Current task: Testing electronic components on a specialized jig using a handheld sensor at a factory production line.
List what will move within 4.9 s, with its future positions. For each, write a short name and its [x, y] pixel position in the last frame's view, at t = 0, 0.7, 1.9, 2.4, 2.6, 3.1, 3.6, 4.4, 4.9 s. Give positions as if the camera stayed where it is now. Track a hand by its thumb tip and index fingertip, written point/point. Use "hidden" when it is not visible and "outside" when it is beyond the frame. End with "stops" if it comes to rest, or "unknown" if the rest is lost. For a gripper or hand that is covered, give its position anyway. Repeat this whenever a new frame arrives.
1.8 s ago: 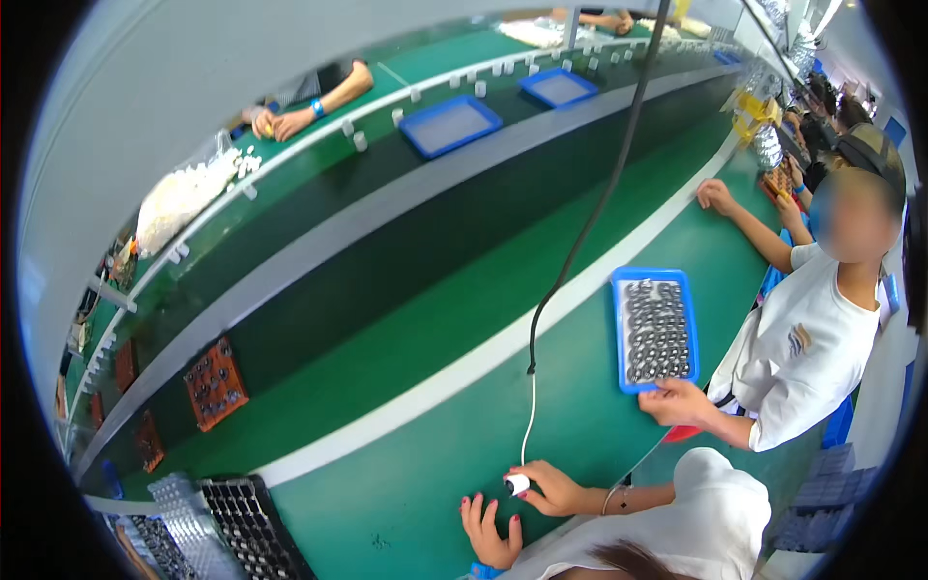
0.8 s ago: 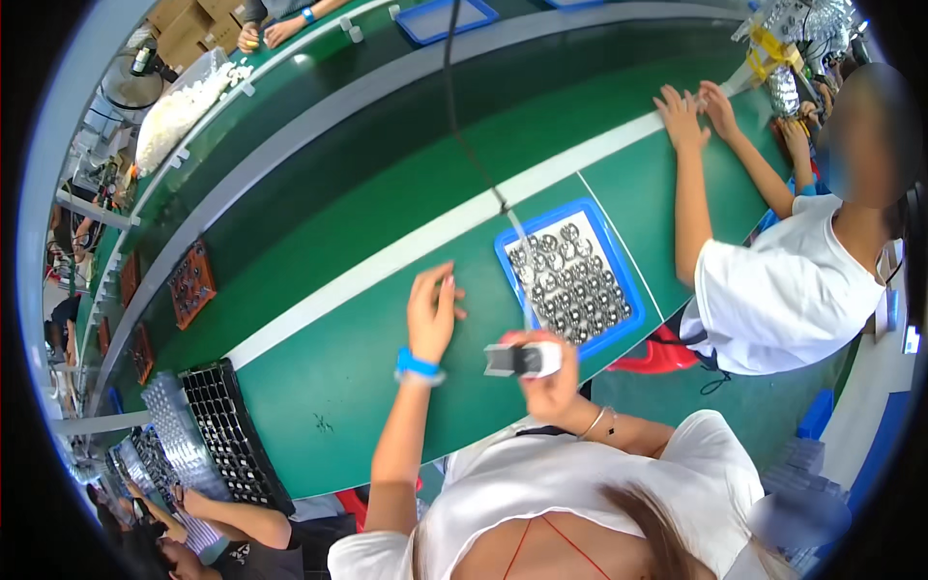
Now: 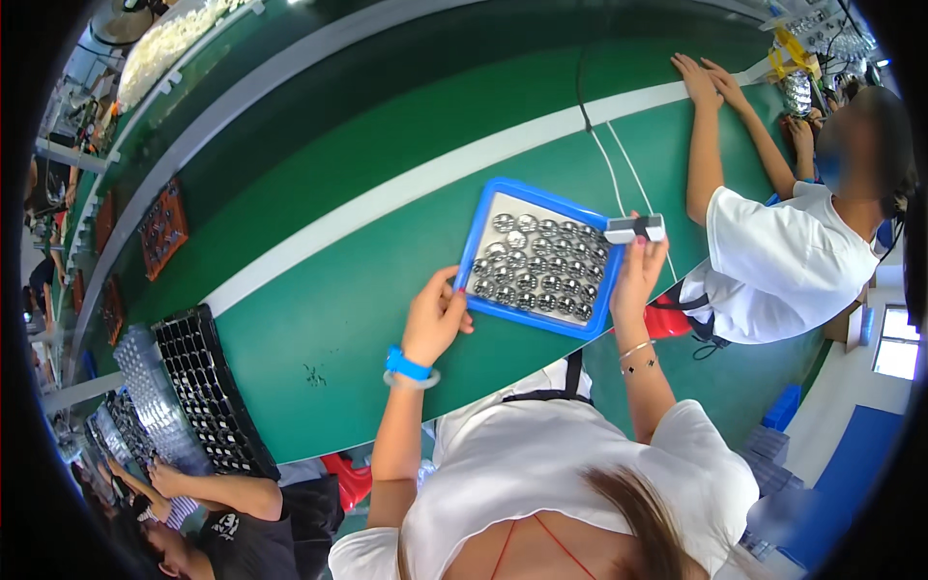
blue tray of round components: [541, 260] [444, 290] stops
white corded handheld tester: [635, 229] [564, 197] [535, 220] [536, 224] [571, 193] [542, 234] [529, 236] [527, 262] [536, 281]
round metallic component: hidden [506, 229] [527, 229] [529, 236] [514, 230] [501, 228] stops
round metallic component: hidden [472, 253] [472, 253] [472, 253] [472, 253] [472, 253] [503, 264] [522, 271] [514, 271]
left hand: [461, 295]/[461, 272] [412, 307]/[398, 291] [500, 237]/[498, 226] [503, 243]/[501, 232] [490, 234]/[489, 225] [490, 250]/[484, 240] [493, 260]/[487, 249] [495, 281]/[488, 273] [492, 296]/[485, 288]
right hand: [641, 238]/[649, 219] [577, 204]/[576, 173] [536, 230]/[536, 192] [537, 239]/[534, 198] [574, 208]/[584, 172] [539, 249]/[540, 210] [529, 253]/[531, 215] [531, 273]/[531, 241] [538, 292]/[535, 264]

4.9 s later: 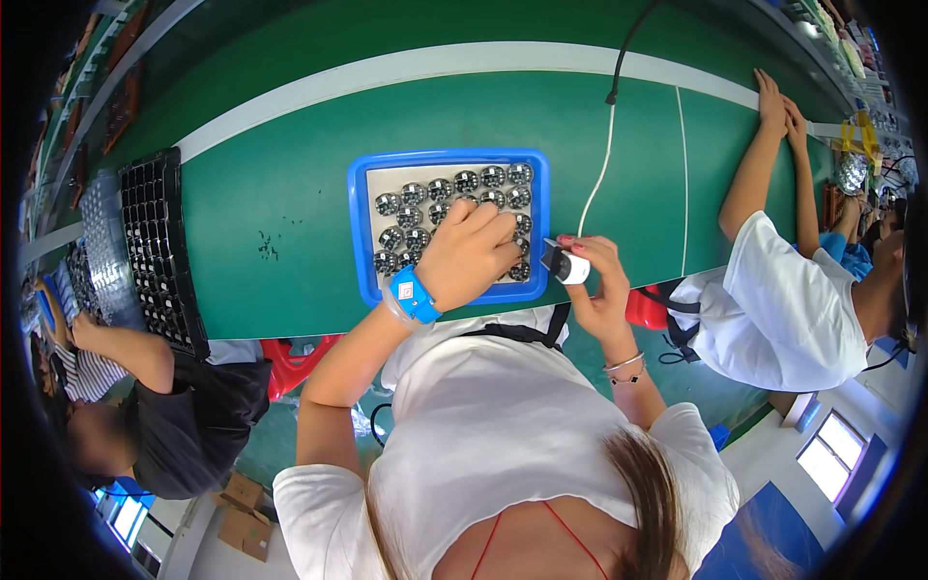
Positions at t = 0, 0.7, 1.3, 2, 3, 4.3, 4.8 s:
white corded handheld tester: [567, 265] [563, 282] [566, 273] [542, 280] [495, 271] [521, 221] [486, 237]
round metallic component: hidden hidden hidden [491, 275] hidden [465, 293] [465, 293]
left hand: [513, 266]/[509, 256] [518, 287]/[520, 274] [503, 286]/[505, 274] [490, 293]/[490, 285] [458, 270]/[455, 261] [454, 248]/[445, 241] [452, 245]/[448, 239]
right hand: [563, 275]/[572, 248] [561, 293]/[569, 269] [562, 287]/[573, 257] [545, 290]/[553, 260] [500, 280]/[498, 256] [524, 237]/[538, 200] [491, 251]/[492, 218]

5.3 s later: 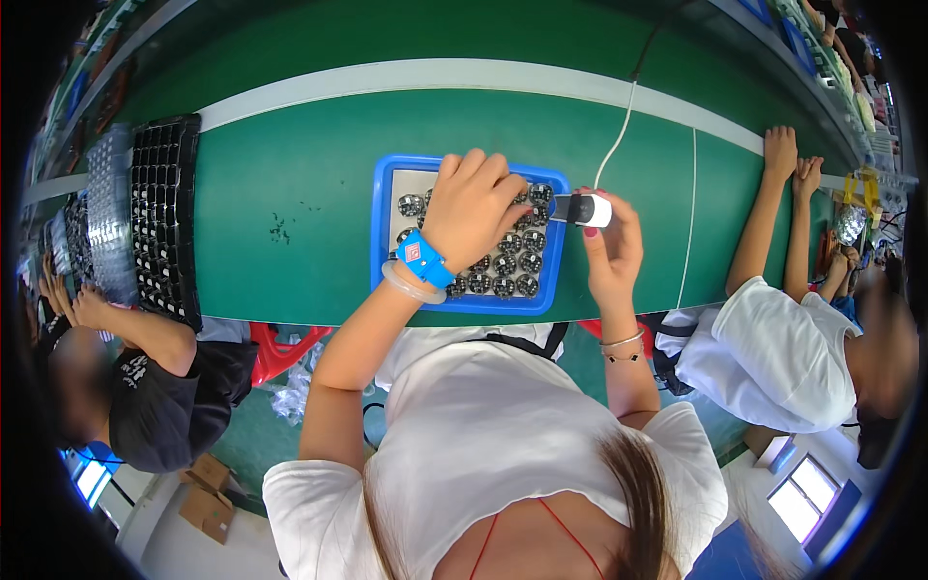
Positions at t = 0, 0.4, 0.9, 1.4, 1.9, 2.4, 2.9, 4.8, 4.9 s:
white corded handheld tester: [583, 210] [565, 208] [598, 207] [545, 216] [554, 220] [576, 227] [539, 242] [518, 282] [515, 283]
left hand: [528, 210]/[516, 203] [528, 215]/[527, 206] [500, 219]/[500, 204] [499, 222]/[498, 213] [512, 232]/[507, 220] [492, 225]/[489, 208] [501, 250]/[498, 239] [475, 290]/[475, 275] [476, 292]/[478, 277]
right hand: [586, 224]/[599, 191] [567, 223]/[575, 190] [605, 225]/[620, 191] [539, 233]/[548, 200] [553, 234]/[563, 199] [581, 246]/[596, 209] [540, 258]/[550, 222] [516, 296]/[525, 267] [513, 296]/[520, 268]

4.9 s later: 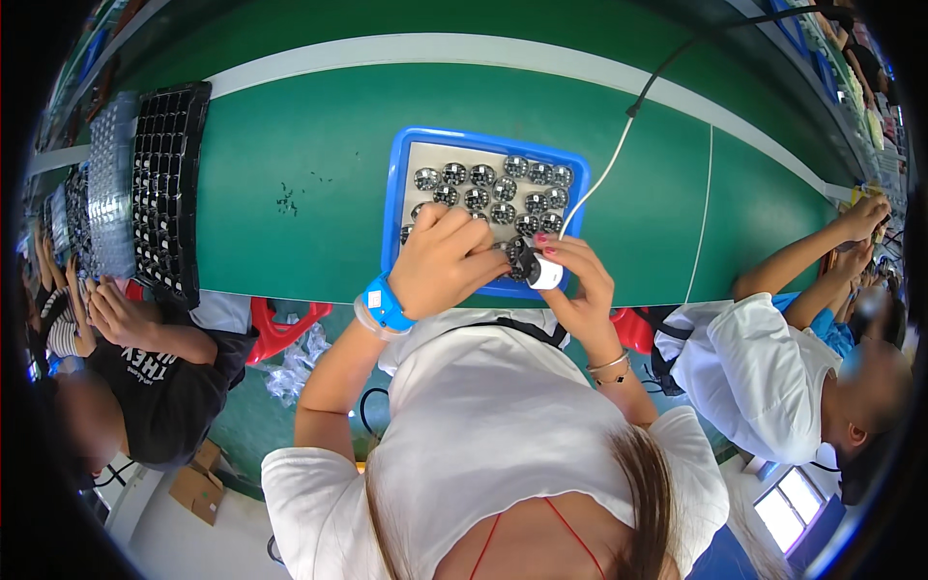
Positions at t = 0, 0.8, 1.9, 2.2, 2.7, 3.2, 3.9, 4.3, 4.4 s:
white corded handheld tester: [539, 268] [543, 288] [484, 285] [516, 263] [484, 267] [501, 249] [516, 224] [495, 227] [508, 217]
left hand: [497, 275]/[500, 260] [494, 280]/[497, 265] [457, 290]/[455, 278] [449, 287]/[445, 275] [447, 270]/[447, 260] [449, 245]/[447, 235] [452, 225]/[448, 212] stops
right hand: [535, 283]/[547, 252] [539, 301]/[549, 273] [494, 296]/[491, 271] [514, 280]/[523, 245] [490, 278]/[487, 249] [504, 264]/[508, 231] [516, 242]/[531, 205] [499, 240]/[503, 207] [509, 236]/[521, 199]

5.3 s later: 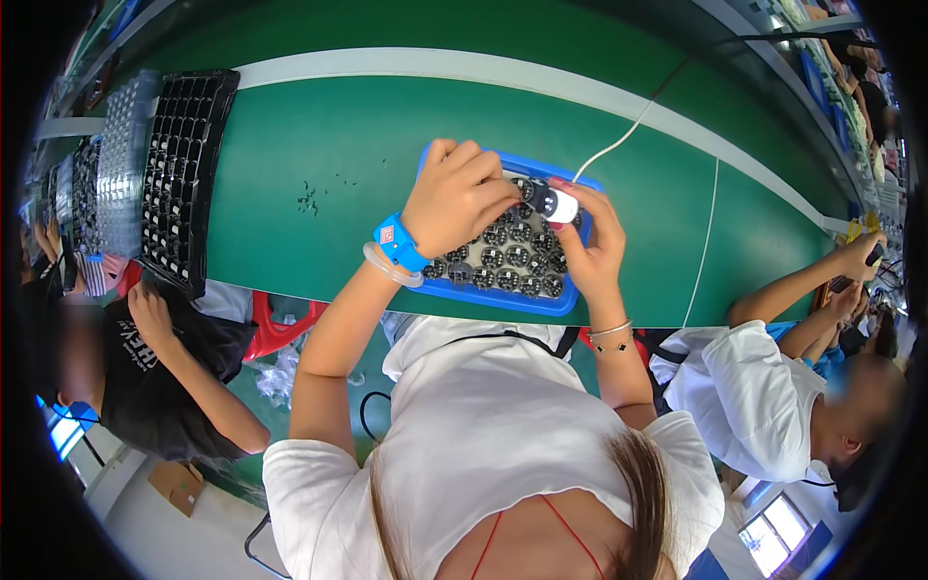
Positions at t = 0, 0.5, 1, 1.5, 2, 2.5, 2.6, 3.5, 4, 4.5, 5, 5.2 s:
white corded handheld tester: [552, 203] [561, 178] [559, 182] [494, 226] [550, 223] [495, 248] [509, 243] [504, 259] [515, 277] [509, 263] [480, 278] [468, 279]
left hand: [510, 202]/[509, 194] [476, 189]/[474, 176] [462, 186]/[465, 171] [462, 230]/[465, 215] [458, 216]/[457, 203] [465, 252]/[462, 238] [462, 249]/[460, 236] [458, 266]/[451, 259] [447, 278]/[446, 263] [449, 281]/[451, 268] [430, 285]/[425, 272] [432, 286]/[427, 274]
right hand: [557, 217]/[567, 187] [557, 197]/[571, 160] [566, 202]/[588, 166] [498, 242]/[504, 207] [550, 243]/[574, 209] [499, 264]/[503, 231] [510, 257]/[518, 224] [508, 274]/[516, 242] [515, 288]/[524, 257] [516, 276]/[526, 244] [486, 289]/[485, 256] [480, 292]/[473, 259]

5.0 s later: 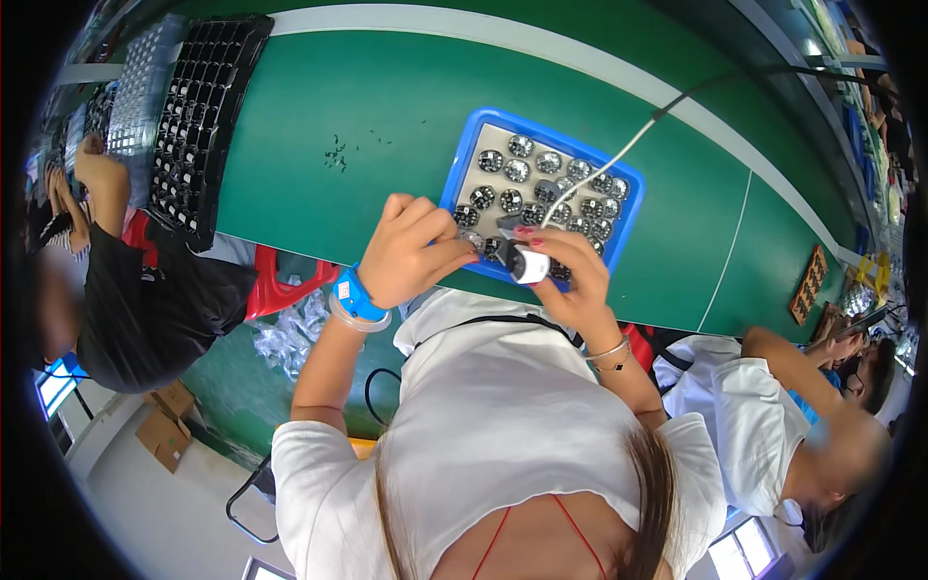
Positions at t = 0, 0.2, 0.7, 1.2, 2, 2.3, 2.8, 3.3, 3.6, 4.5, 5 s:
blue tray of round components: [539, 202] [539, 202] [539, 202] [539, 202] [539, 202] [539, 202] [539, 202] [652, 226] [614, 166] [580, 5] [580, 5]
white corded handheld tester: [525, 262] [513, 262] [536, 240] [549, 227] [535, 216] [553, 185] [522, 184] [750, 206] [728, 226] [688, 223] [631, 193]
left hand: [470, 264]/[468, 251] [475, 266]/[472, 252] [460, 240]/[461, 223] [465, 243]/[466, 228] [491, 222]/[491, 211] [471, 200]/[471, 185] [480, 189]/[483, 179] [603, 299]/[631, 211] [592, 230]/[608, 150] [514, 295]/[520, 283] [465, 348]/[463, 321]
right hand: [529, 274]/[534, 241] [521, 276]/[521, 243] [542, 252]/[554, 218] [549, 245]/[565, 210] [534, 232]/[542, 198] [560, 203]/[575, 169] [524, 197]/[530, 165] [754, 222]/[764, 204] [731, 235]/[741, 223] [679, 233]/[698, 214] [626, 209]/[637, 187]

